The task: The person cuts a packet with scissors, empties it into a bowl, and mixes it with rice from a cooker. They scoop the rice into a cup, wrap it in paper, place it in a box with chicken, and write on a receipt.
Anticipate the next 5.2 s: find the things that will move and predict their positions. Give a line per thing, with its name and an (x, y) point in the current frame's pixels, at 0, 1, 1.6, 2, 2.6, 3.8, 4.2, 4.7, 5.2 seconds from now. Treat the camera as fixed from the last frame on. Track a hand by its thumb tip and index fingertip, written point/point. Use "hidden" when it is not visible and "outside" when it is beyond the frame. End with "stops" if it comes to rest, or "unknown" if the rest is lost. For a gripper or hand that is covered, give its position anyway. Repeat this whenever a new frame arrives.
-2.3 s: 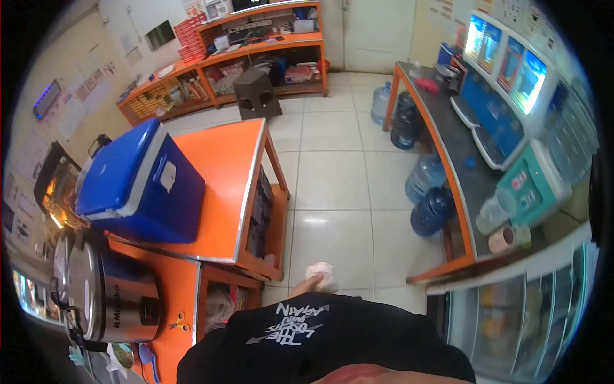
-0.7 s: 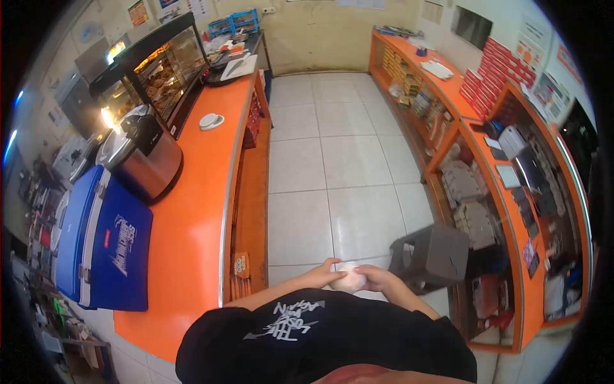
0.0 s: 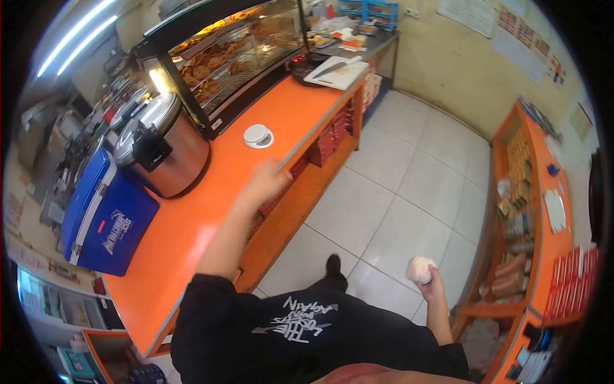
paper-wrapped rice ball: (420, 270) (380, 53) (358, 46) (365, 51) (377, 54) (423, 72) (397, 38) (349, 36) (351, 37)
sliding glass door of the food warmer: (248, 53) (261, 35) (242, 45) (245, 43) (242, 51) (253, 40) (253, 40) hidden hidden
left hand: (284, 173)/(277, 162) (259, 40)/(251, 31) (232, 53)/(225, 44) (213, 46)/(197, 45) (236, 56)/(226, 45) (362, 52)/(358, 48) (358, 48)/(351, 47) (347, 48)/(341, 46) (354, 47)/(343, 44)
right hand: (431, 267)/(425, 265) (384, 44)/(381, 49) (362, 36)/(357, 41) (368, 40)/(364, 45) (380, 42)/(376, 47) (426, 65)/(423, 69) (398, 36)/(397, 37) (354, 41)/(348, 37) (354, 39)/(347, 41)

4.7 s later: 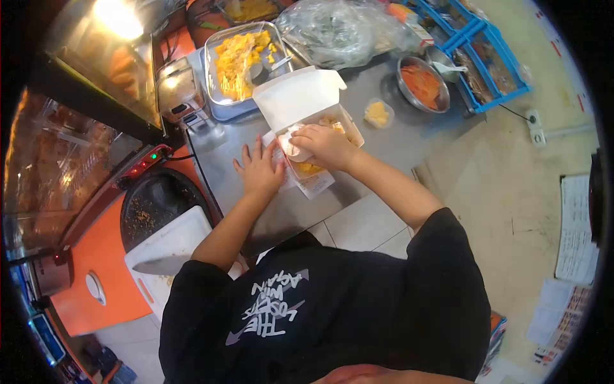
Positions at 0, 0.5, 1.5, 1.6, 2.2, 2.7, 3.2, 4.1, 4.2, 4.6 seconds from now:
paper-wrapped rice ball: (296, 144) (302, 149) (339, 167) stops
cardboard takeaway box with chicken: (317, 136) (318, 146) (320, 139) (321, 139) (344, 146) (341, 151) (342, 154) (362, 153) (362, 153) (358, 148)
paper receipt: (309, 180) (309, 180) (309, 180) (309, 180) (317, 195) (308, 202) (316, 205) (303, 227) (300, 236) (325, 201)
red sauce packet: (329, 145) (329, 145) (329, 145) (329, 145) (329, 145) (329, 145) (349, 149) (364, 167) stops
left hand: (279, 162)/(270, 142) (297, 172)/(271, 146) (289, 170)/(267, 163) (290, 168)/(270, 161) (302, 162)/(290, 159) (298, 167)/(290, 160) (298, 169)/(290, 164) (302, 232)/(286, 222) (307, 245)/(300, 234) (326, 189)/(319, 195)
right hand: (308, 159)/(295, 141) (310, 154)/(293, 141) (371, 124)/(372, 122) (367, 133)/(367, 132) (375, 128)/(367, 124) (375, 134)/(373, 135) (355, 135)/(353, 126) (360, 139)/(354, 124) (373, 117)/(369, 102) (384, 125)/(376, 96)

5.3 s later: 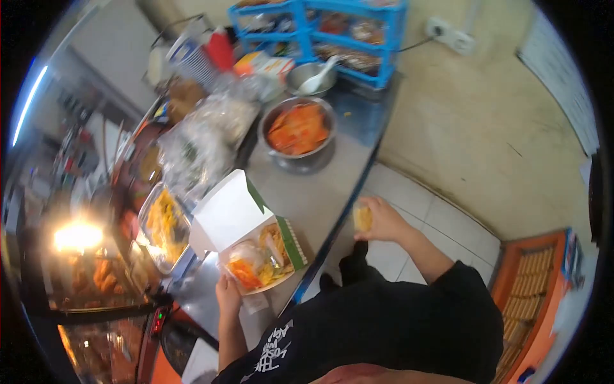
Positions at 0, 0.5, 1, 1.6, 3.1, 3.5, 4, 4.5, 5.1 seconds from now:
paper-wrapped rice ball: (246, 257) (429, 287) (529, 317) (540, 348) (541, 357) stops
cardboard takeaway box with chicken: (257, 252) (431, 286) (529, 325) (538, 355) (537, 362) stops
paper receipt: (252, 300) (386, 313) (514, 318) (538, 339) (536, 353) stops
small plastic cup of yellow sauce: (363, 217) (456, 357) (522, 369) (520, 381) (526, 381) stops
ballpoint pen: hidden hidden hidden hidden (520, 382) (529, 360) stops
red sauce packet: (244, 273) (420, 299) (527, 319) (540, 347) (540, 358) stops
left hand: (231, 276)/(237, 278) (401, 279)/(394, 273) (528, 306)/(523, 306) (545, 338)/(542, 337) (533, 350)/(537, 348) unknown
right hand: (362, 237)/(365, 201) (445, 362)/(464, 349) (519, 367)/(523, 370) (520, 376)/(520, 383) (524, 374)/(523, 375) (533, 357)/(533, 357) (530, 359)/(527, 362) (533, 355)/(531, 357) (534, 356)/(532, 357)

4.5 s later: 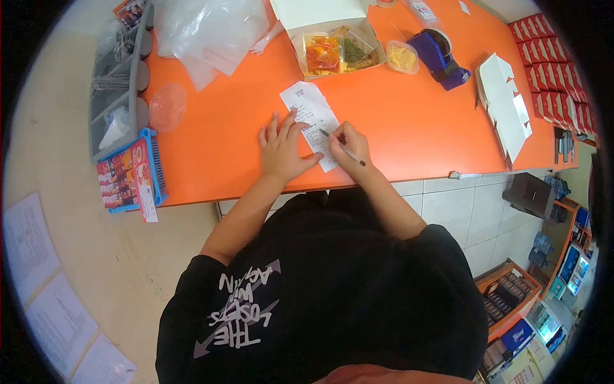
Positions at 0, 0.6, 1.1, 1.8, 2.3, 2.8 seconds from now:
ballpoint pen: (342, 147) (346, 145) (344, 149) (342, 152) (350, 152) (336, 119)
right hand: (328, 141)/(334, 140) (328, 138)/(333, 137) (327, 142)/(334, 142) (325, 147)/(332, 147) (329, 149)/(335, 147) (376, 73)/(382, 67)

